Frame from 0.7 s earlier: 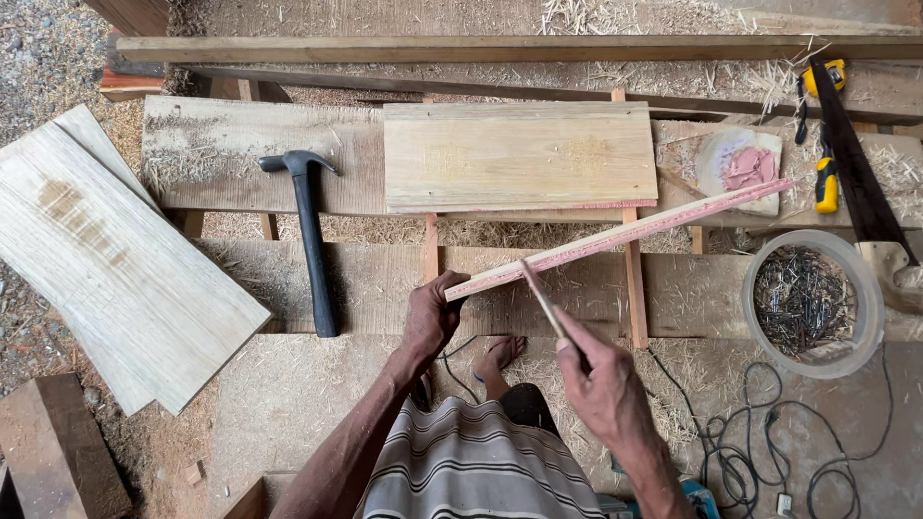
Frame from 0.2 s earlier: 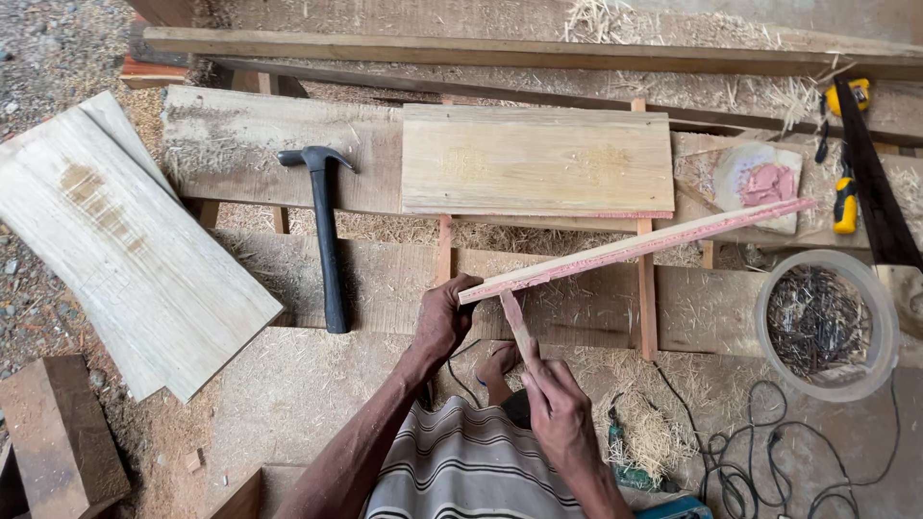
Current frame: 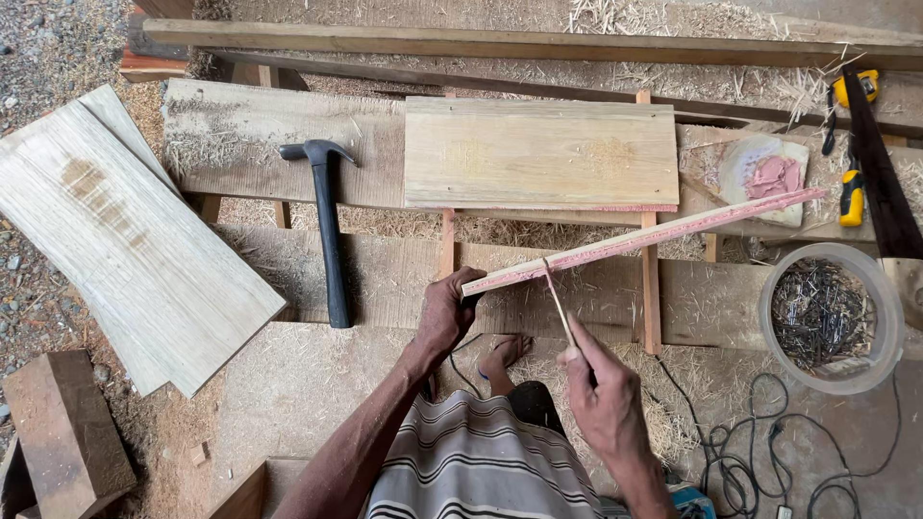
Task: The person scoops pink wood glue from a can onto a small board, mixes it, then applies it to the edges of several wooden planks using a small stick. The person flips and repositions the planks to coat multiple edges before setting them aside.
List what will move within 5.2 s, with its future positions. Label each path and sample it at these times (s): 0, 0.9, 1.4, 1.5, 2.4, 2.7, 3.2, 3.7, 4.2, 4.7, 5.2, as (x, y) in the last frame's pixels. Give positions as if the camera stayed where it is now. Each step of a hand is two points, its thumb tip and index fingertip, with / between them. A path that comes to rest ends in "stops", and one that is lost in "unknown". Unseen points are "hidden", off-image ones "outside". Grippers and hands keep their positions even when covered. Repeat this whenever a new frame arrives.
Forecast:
wooden plank with glued edge: (642, 239) (645, 238) (643, 237) (643, 235) (644, 237) (644, 239) (626, 238) (588, 250) (594, 255) (627, 254) (637, 229)
small wooden glue stick: (562, 316) (521, 330) (506, 346) (527, 333) (511, 329) (512, 326) (740, 330) (812, 225) (770, 220) (766, 212) (766, 212)
left hand: (479, 291)/(488, 281) (480, 290)/(490, 280) (471, 294)/(488, 274) (478, 286)/(489, 273) (475, 293)/(490, 275) (476, 293)/(492, 278) (478, 285)/(486, 275) (475, 289)/(475, 271) (480, 287)/(476, 271) (461, 286)/(450, 275) (454, 243)/(429, 223)
right hand: (567, 362)/(568, 322) (538, 373)/(539, 331) (521, 382)/(519, 336) (528, 375)/(530, 331) (525, 375)/(519, 327) (538, 375)/(533, 332) (723, 371)/(757, 332) (803, 227)/(809, 211) (757, 223)/(769, 210) (745, 254)/(746, 248) (766, 241)/(776, 222)

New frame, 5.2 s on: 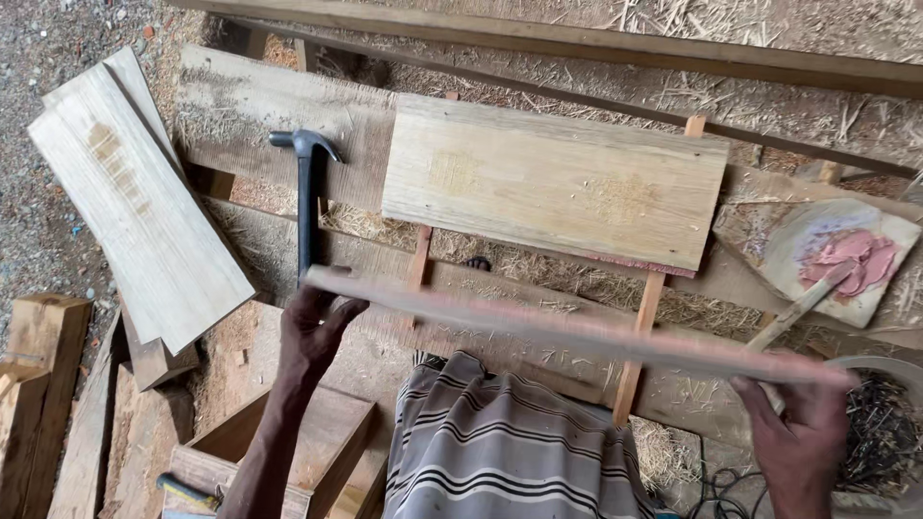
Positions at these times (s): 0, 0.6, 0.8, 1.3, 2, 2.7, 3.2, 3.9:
wooden plank with glued edge: (574, 326) (539, 303) (537, 299) (539, 290) (523, 278) (538, 281) (536, 291) (537, 295)
left hand: (363, 302)/(353, 268) (412, 257)/(386, 241) (414, 245)/(386, 234) (417, 189)/(387, 170) (422, 190)/(401, 172) (426, 187)/(405, 175) (606, 358)/(613, 291) (624, 366)/(632, 287)
right hand: (741, 375)/(770, 352) (659, 318)/(685, 303) (657, 314)/(685, 301) (667, 294)/(679, 311) (662, 272)/(664, 290) (667, 268)/(676, 291) (663, 277)/(671, 302) (665, 380)/(686, 361)

